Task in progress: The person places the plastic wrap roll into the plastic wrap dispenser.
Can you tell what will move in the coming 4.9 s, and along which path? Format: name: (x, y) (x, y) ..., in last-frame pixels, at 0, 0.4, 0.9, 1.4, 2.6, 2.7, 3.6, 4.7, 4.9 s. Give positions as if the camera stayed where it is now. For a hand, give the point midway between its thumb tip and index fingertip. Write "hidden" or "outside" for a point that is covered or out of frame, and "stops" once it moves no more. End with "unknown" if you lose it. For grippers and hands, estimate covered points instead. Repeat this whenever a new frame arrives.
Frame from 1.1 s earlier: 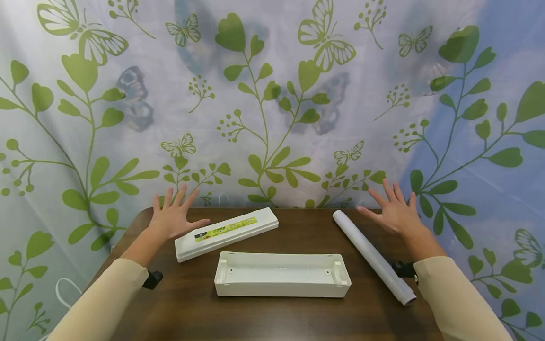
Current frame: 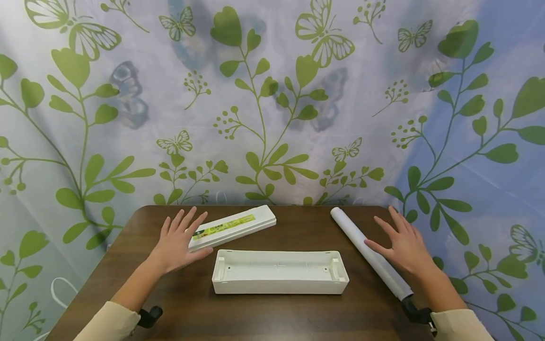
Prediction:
left hand: (212, 233) (217, 243) (222, 250) (225, 258) (226, 265) stops
right hand: (377, 231) (378, 239) (380, 246) (378, 248) (379, 253) (378, 254) stops

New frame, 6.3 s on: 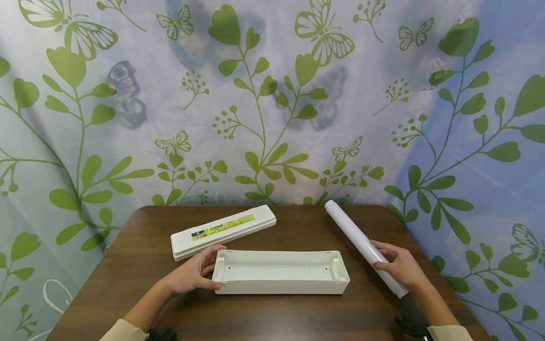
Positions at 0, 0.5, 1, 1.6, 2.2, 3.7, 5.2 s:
white plastic wrap roll: (364, 247) (359, 244) (353, 240) (343, 237) (333, 237) (304, 245) (287, 256)
right hand: (376, 254) (370, 251) (366, 247) (357, 245) (348, 246) (325, 253) (312, 260)

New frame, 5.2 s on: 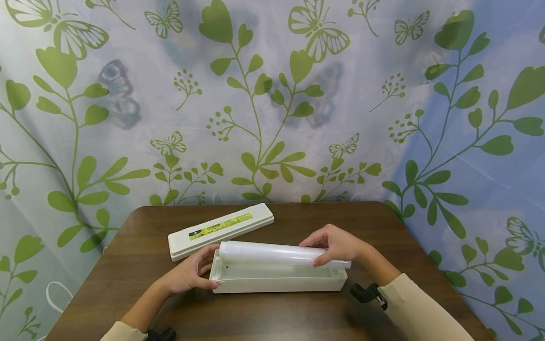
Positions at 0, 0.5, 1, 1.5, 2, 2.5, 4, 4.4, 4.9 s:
white plastic wrap roll: (284, 255) (281, 259) (278, 263) (277, 264) (277, 265) stops
right hand: (310, 258) (306, 261) (302, 264) (301, 265) (301, 265) (302, 267) (306, 262) (315, 255) (330, 247)

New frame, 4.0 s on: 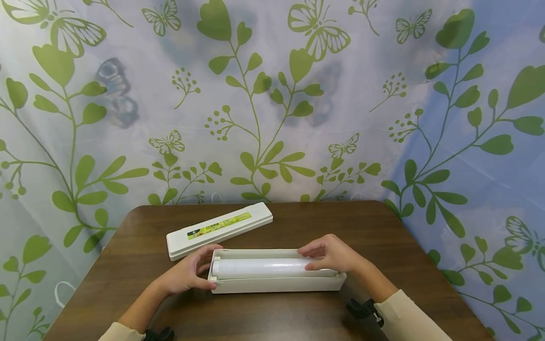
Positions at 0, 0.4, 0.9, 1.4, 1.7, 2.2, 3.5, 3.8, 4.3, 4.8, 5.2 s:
left hand: (222, 267) (221, 267) (221, 267) (221, 267) (221, 267) (222, 268) (212, 264) (206, 259) (196, 251) (185, 244) (179, 241)
right hand: (306, 262) (314, 255) (330, 247) (339, 249) (340, 253) (341, 258) (337, 265) stops

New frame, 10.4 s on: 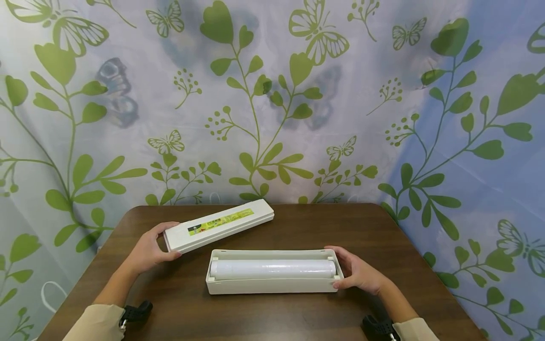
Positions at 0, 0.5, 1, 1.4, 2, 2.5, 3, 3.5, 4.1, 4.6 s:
white dispenser lid with green label: (221, 224) (224, 220) (229, 217) (233, 214) (244, 216) (250, 222) (255, 229) (253, 228) (254, 223) (255, 221)
left hand: (183, 240) (187, 236) (190, 234) (193, 231) (201, 233) (205, 238) (208, 244) (206, 242) (207, 234) (208, 226)
right hand: (333, 267) (334, 266) (334, 256) (330, 243) (317, 219) (310, 211) (308, 217) stops

